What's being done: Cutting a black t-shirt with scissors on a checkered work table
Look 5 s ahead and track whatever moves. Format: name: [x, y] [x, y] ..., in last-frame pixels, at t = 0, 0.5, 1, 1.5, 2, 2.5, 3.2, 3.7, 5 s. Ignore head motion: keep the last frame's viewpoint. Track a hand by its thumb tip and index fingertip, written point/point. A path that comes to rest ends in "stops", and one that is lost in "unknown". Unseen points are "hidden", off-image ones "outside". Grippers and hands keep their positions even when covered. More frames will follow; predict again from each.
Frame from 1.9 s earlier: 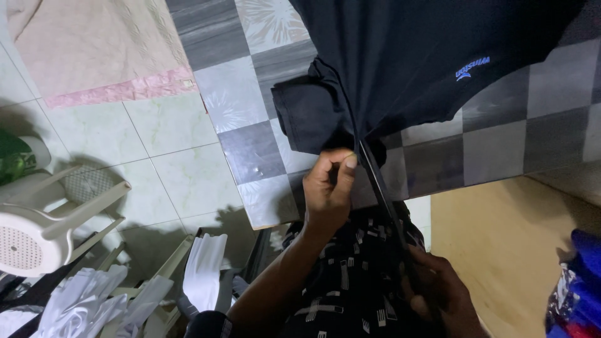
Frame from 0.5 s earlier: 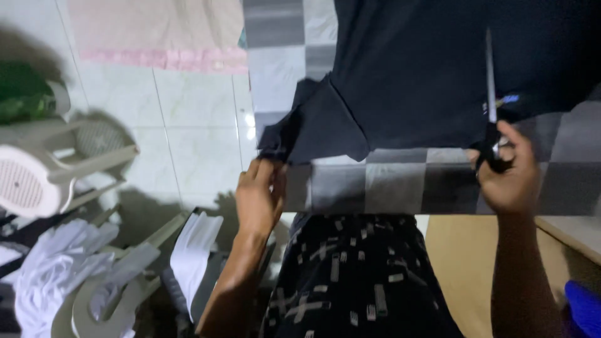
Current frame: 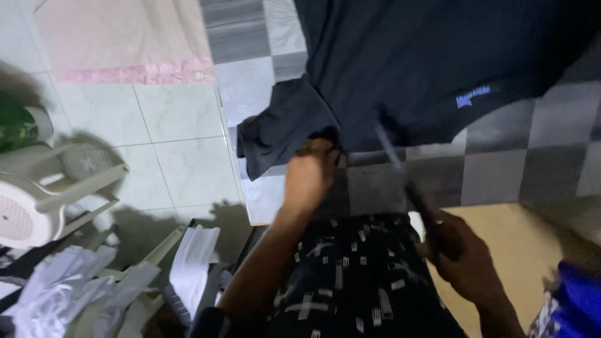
large black-handled scissors: [411, 190] [386, 227] [384, 225] [401, 228] [399, 225] [386, 218] [404, 227] [392, 229] [395, 226]
black t-shirt with blue logo: [423, 64] [419, 75] [422, 76] [424, 75] [428, 73] [425, 77] [424, 72] [423, 77] [428, 78]
black t-shirt sleeve: [284, 127] [294, 127] [294, 129] [295, 127] [297, 126] [296, 126] [298, 127] [304, 128] [318, 133]
left hand: [334, 152]/[331, 148] [332, 160]/[334, 161] [359, 133]/[335, 141] [349, 139]/[335, 141] [338, 138]/[339, 142] [331, 141]/[335, 146] [349, 151]/[342, 149] [335, 161]/[339, 155] [361, 168]/[368, 161]
right hand: [422, 245]/[430, 219] [410, 291]/[404, 250] [394, 281]/[397, 240] [415, 291]/[421, 250] [414, 288]/[419, 246] [408, 279]/[402, 233] [430, 289]/[427, 252] [425, 298]/[417, 249] [401, 292]/[412, 251]

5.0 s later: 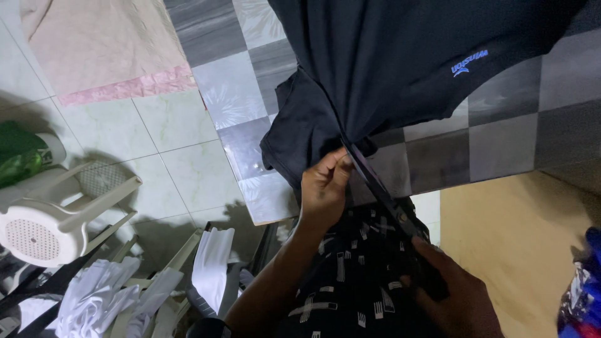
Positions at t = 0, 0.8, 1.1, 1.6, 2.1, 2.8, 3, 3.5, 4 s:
large black-handled scissors: [396, 212] [399, 214] [393, 211] [386, 206] [384, 200] [382, 200] [381, 197] [376, 191] [384, 192]
black t-shirt with blue logo: [408, 52] [410, 53] [407, 55] [406, 51] [405, 50] [405, 48] [405, 47] [404, 44] [405, 40]
black t-shirt sleeve: [300, 127] [301, 126] [298, 127] [300, 127] [299, 128] [299, 128] [300, 128] [297, 129] [282, 125]
left hand: [349, 158]/[357, 149] [345, 163]/[354, 153] [343, 164]/[350, 153] [342, 162]/[352, 153] [345, 165]/[354, 156] [342, 167]/[353, 161] [342, 168]/[353, 159] [341, 169]/[352, 161] [334, 105]/[324, 108]
right hand: [408, 281]/[416, 237] [414, 284]/[417, 241] [405, 277]/[409, 234] [395, 270]/[401, 227] [389, 267]/[400, 221] [389, 263]/[399, 219] [388, 260]/[398, 216] [386, 251]/[394, 209] [397, 251]/[403, 210]

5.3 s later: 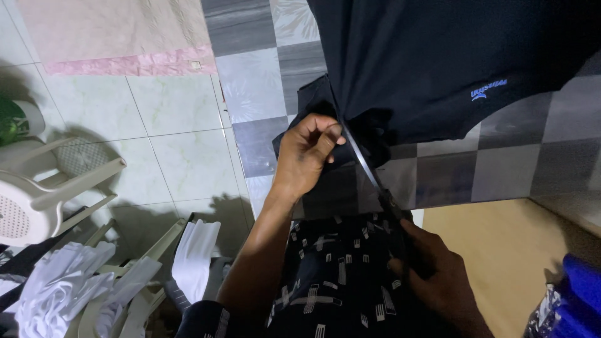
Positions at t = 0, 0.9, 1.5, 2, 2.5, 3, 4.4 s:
large black-handled scissors: [390, 204] [396, 205] [396, 206] [411, 196] [425, 194] [385, 208] [377, 209]
black t-shirt sleeve: [312, 113] [311, 118] [309, 121] [297, 143] [283, 138] [284, 135] [296, 140]
left hand: [338, 129]/[341, 134] [346, 134]/[346, 141] [346, 135]/[346, 139] [271, 141]/[268, 142] [313, 135]/[308, 134] [302, 153]/[308, 147] [312, 143]/[317, 146]
right hand: [396, 266]/[407, 221] [399, 268]/[412, 225] [399, 264]/[410, 221] [420, 247]/[424, 213] [431, 242]/[441, 206] [401, 262]/[401, 222] [401, 270]/[394, 230]

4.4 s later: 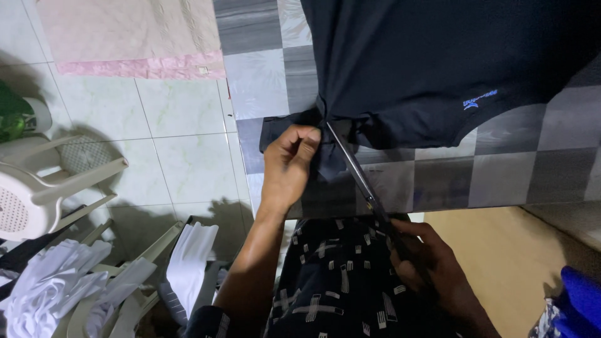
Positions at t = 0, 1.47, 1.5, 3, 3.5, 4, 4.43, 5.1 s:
large black-handled scissors: [376, 205] [395, 200] [397, 198] [392, 214] [392, 213] [395, 213] [397, 213] [409, 209]
black t-shirt with blue logo: [434, 66] [431, 63] [430, 60] [437, 50] [434, 54] [441, 56] [440, 60] [439, 51]
black t-shirt sleeve: [299, 133] [304, 140] [300, 139] [302, 143] [304, 145] [308, 146] [311, 151] [318, 143]
left hand: [314, 136]/[319, 140] [305, 154]/[311, 155] [297, 151]/[303, 152] [335, 146]/[338, 154] [340, 156]/[343, 159] [351, 160]/[354, 164] [357, 168]/[360, 169] [328, 141]/[321, 147]
right hand: [398, 264]/[392, 227] [407, 264]/[410, 225] [411, 258]/[413, 222] [404, 270]/[407, 230] [401, 276]/[409, 233] [397, 274]/[410, 233] [397, 273]/[410, 233] [412, 258]/[419, 225]

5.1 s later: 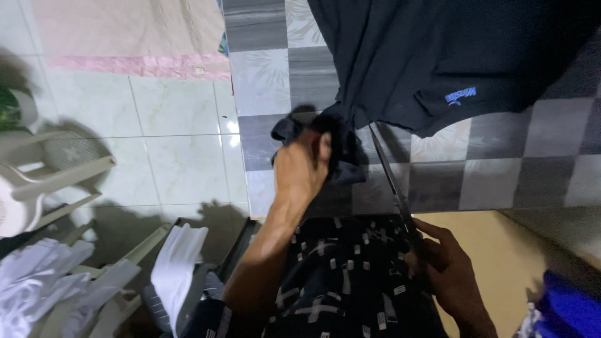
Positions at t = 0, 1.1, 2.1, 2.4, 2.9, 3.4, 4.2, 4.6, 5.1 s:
large black-handled scissors: [404, 208] [438, 185] [384, 219] [384, 226] [392, 221] [392, 221] [393, 224] [391, 224] [505, 160]
black t-shirt with blue logo: [437, 56] [414, 46] [406, 61] [407, 61] [406, 61] [404, 62] [398, 67] [398, 67] outside
black t-shirt sleeve: [319, 141] [284, 152] [282, 150] [284, 149] [287, 152] stops
left hand: [329, 139]/[321, 145] [345, 153]/[321, 156] [320, 160]/[321, 163] [322, 164]/[325, 165] [333, 174]/[333, 171] [338, 177]/[336, 179] [333, 179]/[330, 188] [335, 181]/[332, 191] [349, 178]/[332, 156]
right hand: [407, 255]/[413, 224] [437, 227]/[453, 198] [414, 286]/[412, 249] [412, 290]/[408, 248] [420, 292]/[413, 245] [415, 284]/[411, 242] [405, 283]/[410, 243] [405, 277]/[409, 244] [489, 207]/[504, 178]

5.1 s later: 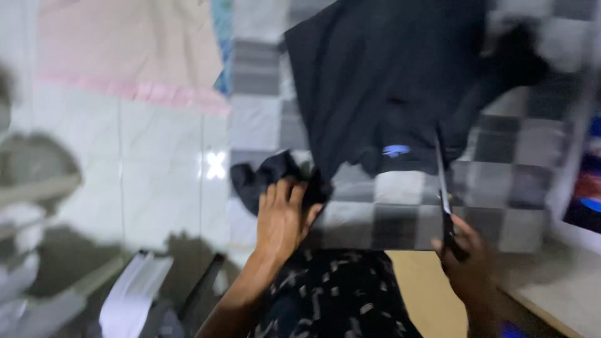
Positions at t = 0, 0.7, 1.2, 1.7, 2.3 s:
large black-handled scissors: [446, 202] [485, 158] [514, 147] [490, 127] [457, 99]
black t-shirt with blue logo: [394, 80] [420, 68] [417, 79] [427, 55] [427, 55]
black t-shirt sleeve: [274, 180] [288, 189] [288, 189] [288, 189] [366, 220]
left hand: [323, 206]/[309, 186] [480, 167]/[463, 127] [449, 218]/[450, 196] [400, 180]/[394, 163] [356, 229]/[350, 224]
right hand: [435, 240]/[446, 217] [484, 185]/[495, 159] [537, 178]/[537, 167] [534, 151]/[527, 135] [462, 140]/[463, 120]

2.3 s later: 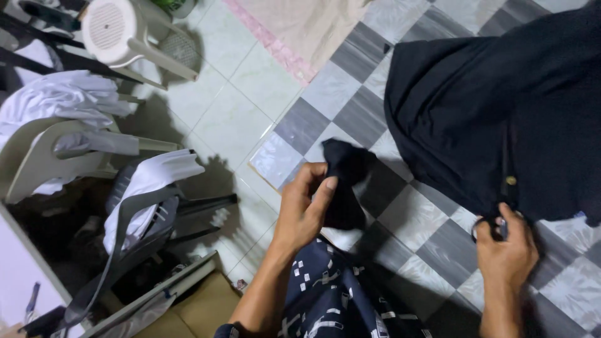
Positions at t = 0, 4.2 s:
large black-handled scissors: [509, 183] outside
black t-shirt sleeve: [344, 183] outside

